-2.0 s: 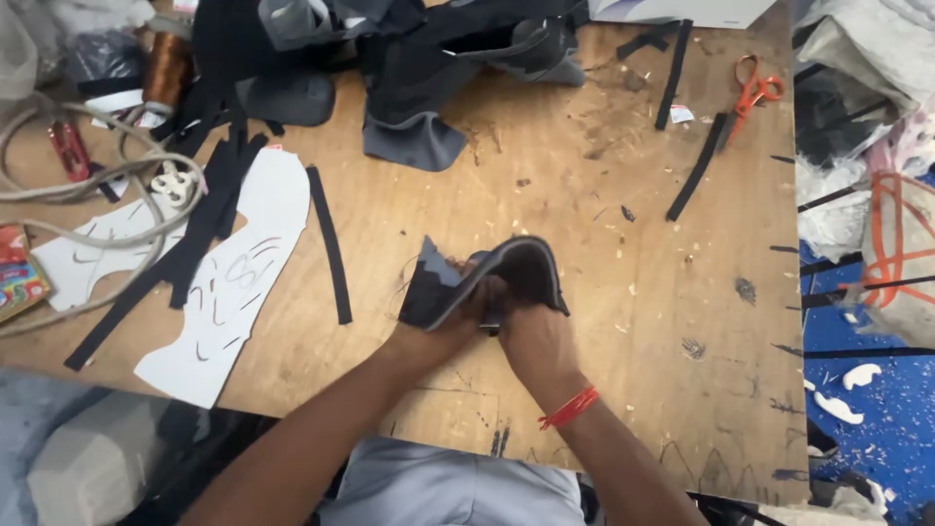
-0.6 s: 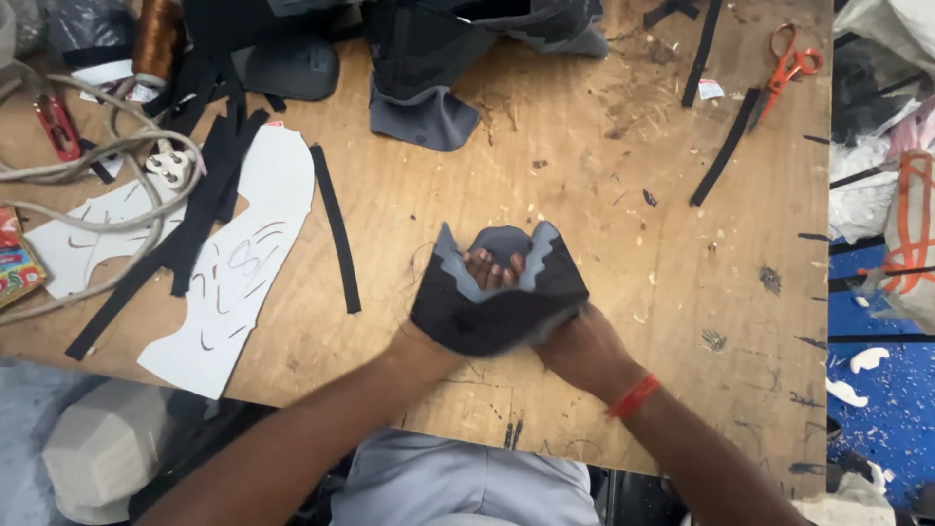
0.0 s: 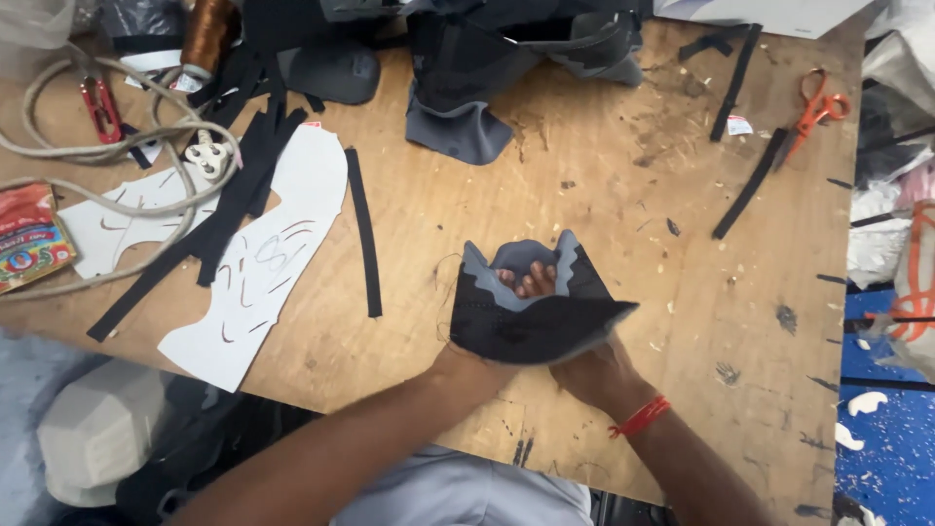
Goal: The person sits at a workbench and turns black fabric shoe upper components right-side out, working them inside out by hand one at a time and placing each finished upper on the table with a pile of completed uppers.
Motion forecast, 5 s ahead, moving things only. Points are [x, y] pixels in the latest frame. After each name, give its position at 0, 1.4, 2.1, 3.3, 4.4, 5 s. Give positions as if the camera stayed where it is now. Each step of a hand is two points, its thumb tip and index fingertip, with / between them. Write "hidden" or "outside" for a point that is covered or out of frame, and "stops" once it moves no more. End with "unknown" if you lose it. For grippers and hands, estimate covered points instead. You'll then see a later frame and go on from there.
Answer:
black and grey shoe upper: [533, 310] [505, 255] [468, 278] [483, 283] [500, 289] [480, 307]
left hand: [509, 308]/[536, 281] [507, 310]/[503, 303] [479, 291]/[498, 250] [472, 303]/[490, 260] [501, 389]/[508, 348] [544, 369]/[533, 331]
right hand: [551, 330]/[525, 284] [521, 322]/[524, 300] [524, 319]/[515, 302] [496, 368]/[518, 306] [501, 306]/[496, 281] [558, 280]/[542, 248]

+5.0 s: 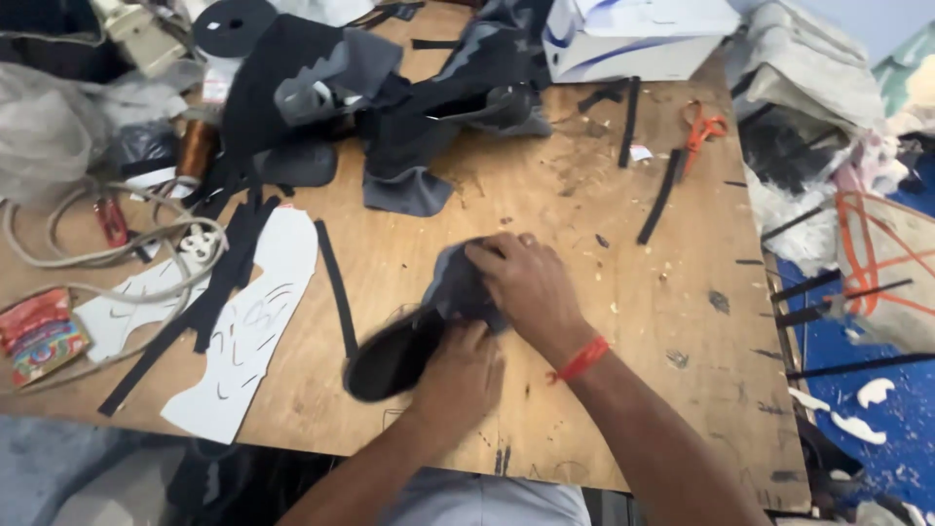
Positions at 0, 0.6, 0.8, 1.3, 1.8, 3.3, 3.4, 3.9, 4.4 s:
black and grey shoe upper: [435, 314] [499, 293] [496, 296] [502, 305] [505, 295] [508, 301] [501, 306] [484, 309] [506, 294]
left hand: [503, 367]/[490, 336] [444, 337]/[456, 308] [452, 325]/[449, 299] [454, 335]/[466, 301] [464, 329]/[472, 307] [486, 405]/[486, 339] [490, 402]/[492, 339] [503, 388]/[499, 350] [428, 358]/[390, 294]
right hand: [491, 277]/[473, 253] [480, 303]/[467, 279] [493, 310]/[478, 287] [488, 300]/[486, 284] [493, 293]/[491, 277] [520, 313]/[514, 282] [484, 342]/[481, 319] [412, 361]/[425, 335] [511, 330]/[496, 310]

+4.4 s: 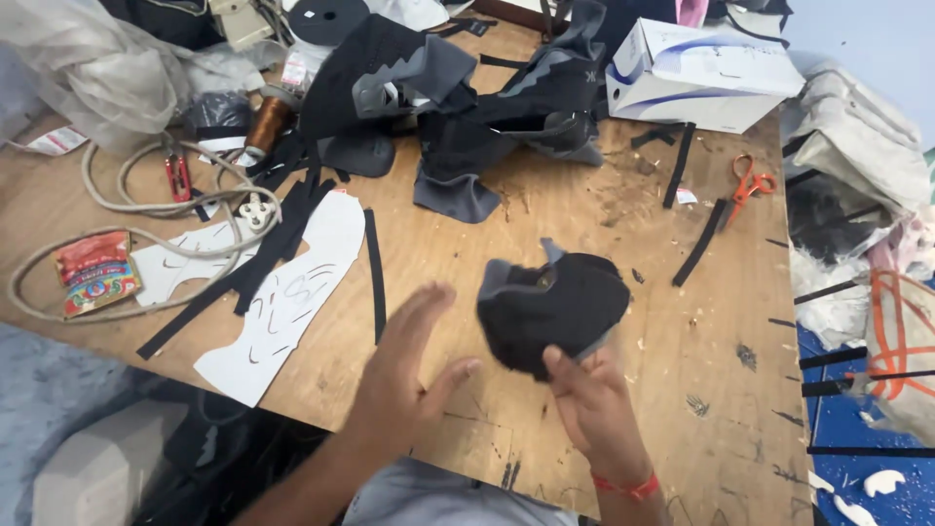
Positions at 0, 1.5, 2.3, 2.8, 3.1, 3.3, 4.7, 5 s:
black and grey shoe upper: [552, 310] [539, 339] [263, 401] hidden hidden hidden hidden hidden
black and grey shoe upper: [377, 82] [377, 82] [377, 82] [377, 82] outside outside [531, 442] [544, 443]
left hand: [472, 361]/[444, 294] [473, 394]/[483, 342] [204, 454]/[206, 373] [344, 64]/[309, 23] [381, 67]/[360, 56] [390, 115]/[389, 112] [511, 385]/[530, 327] [521, 367]/[548, 356]
right hand: [553, 346]/[540, 324] [511, 398]/[517, 391] [556, 459]/[551, 445] unknown

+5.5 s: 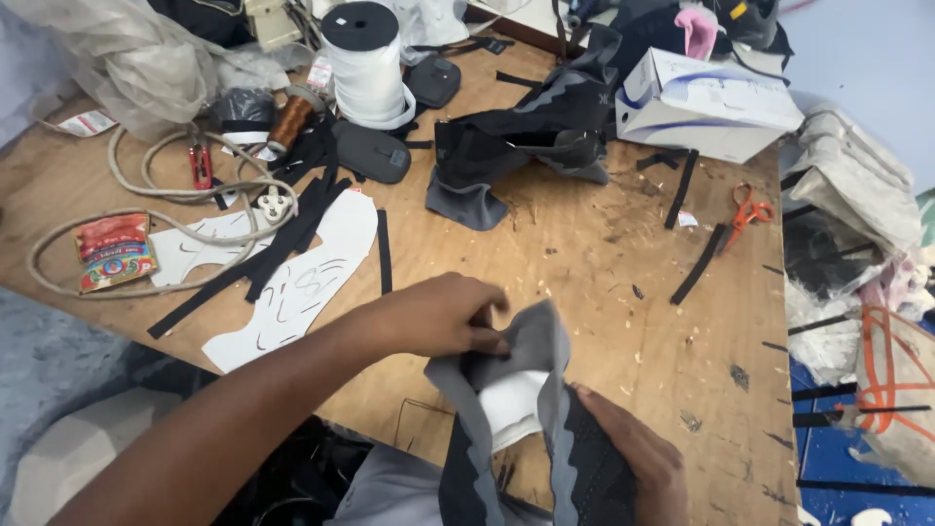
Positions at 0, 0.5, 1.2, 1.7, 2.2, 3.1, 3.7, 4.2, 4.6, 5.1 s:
black and grey shoe upper: [533, 431] [540, 300] [482, 285] [531, 291] [537, 301] [541, 308] [532, 309] [542, 284] [552, 292] [549, 318]
left hand: [501, 337]/[504, 300] [492, 308]/[495, 329] [485, 340]/[501, 300] [505, 329]/[512, 309] [509, 347]/[522, 320] [504, 354]/[513, 321] [525, 355]/[524, 314] [531, 354]/[524, 311] [528, 361]/[524, 328] [529, 349]/[531, 318]
right hand: [588, 441]/[590, 388] [563, 343]/[570, 334] [487, 324]/[485, 302] [520, 329]/[534, 303] [543, 334]/[533, 324] [528, 343]/[542, 323] [535, 332]/[536, 327] [529, 309]/[524, 310] [530, 322]/[534, 321] [536, 341]/[534, 342]

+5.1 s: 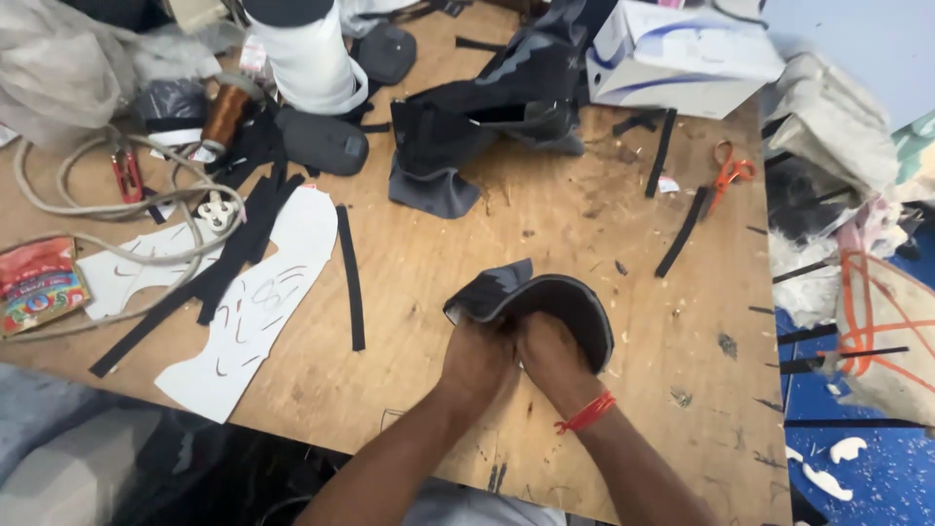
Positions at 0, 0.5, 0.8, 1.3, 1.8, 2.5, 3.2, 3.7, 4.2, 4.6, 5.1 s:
black and grey shoe upper: [533, 302] [525, 306] [541, 294] [498, 280] [489, 280] [511, 276] [492, 293] [498, 285] [501, 329] [503, 323] [513, 316]
left hand: [514, 341]/[515, 308] [511, 365]/[513, 334] [521, 349]/[515, 333] [481, 315]/[485, 304] [488, 338]/[491, 292] [498, 306]/[501, 300] [468, 342]/[492, 307] [489, 317]/[500, 293] [482, 362]/[497, 321] [459, 394]/[475, 367] [474, 378]/[493, 356]
right hand: [521, 331]/[519, 332] [519, 333]/[512, 332] [522, 329]/[519, 326] [523, 351]/[513, 317] [517, 340]/[507, 314] [523, 334]/[520, 300] [513, 336]/[503, 300] [517, 341]/[514, 301] [506, 376]/[500, 322] [522, 341]/[515, 332] [538, 339]/[531, 328]

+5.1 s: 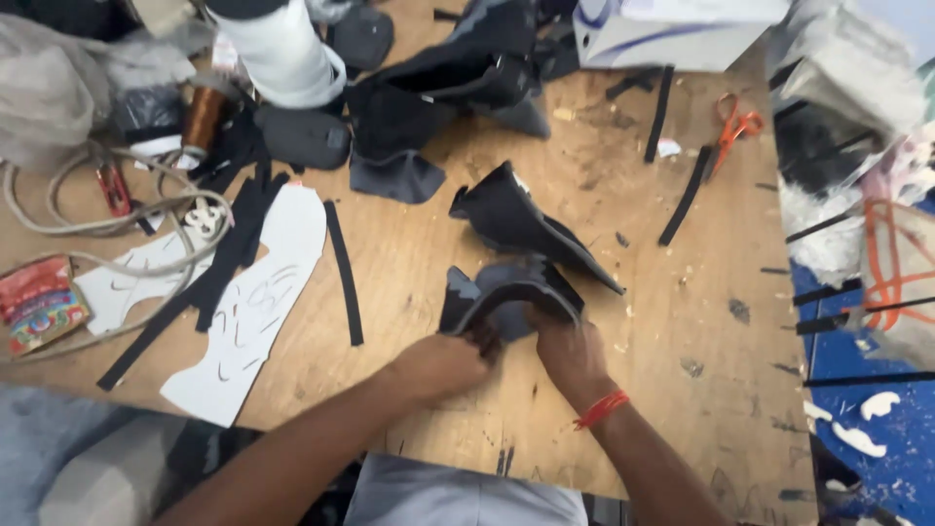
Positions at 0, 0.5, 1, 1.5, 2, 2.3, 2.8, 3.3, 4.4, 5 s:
black and grey shoe upper: [508, 297] [518, 303] [461, 324] [465, 319] [476, 297] [486, 291] [475, 275] [478, 288] [474, 314] [483, 316]
left hand: [472, 361]/[490, 338] [543, 380]/[549, 379] [464, 338]/[470, 298] [492, 333]/[487, 286] [509, 300]/[497, 268] [511, 305]/[506, 271] [505, 281]/[509, 268] [501, 289]/[506, 264] [467, 342]/[477, 301] [465, 370]/[489, 343]
right hand: [536, 318]/[528, 308] [498, 313]/[486, 305] [490, 333]/[484, 294] [514, 343]/[505, 319] [504, 345]/[514, 351] [521, 323]/[517, 309] [501, 307]/[499, 294] [507, 316]/[509, 301] [467, 375]/[475, 341] [495, 341]/[490, 316]

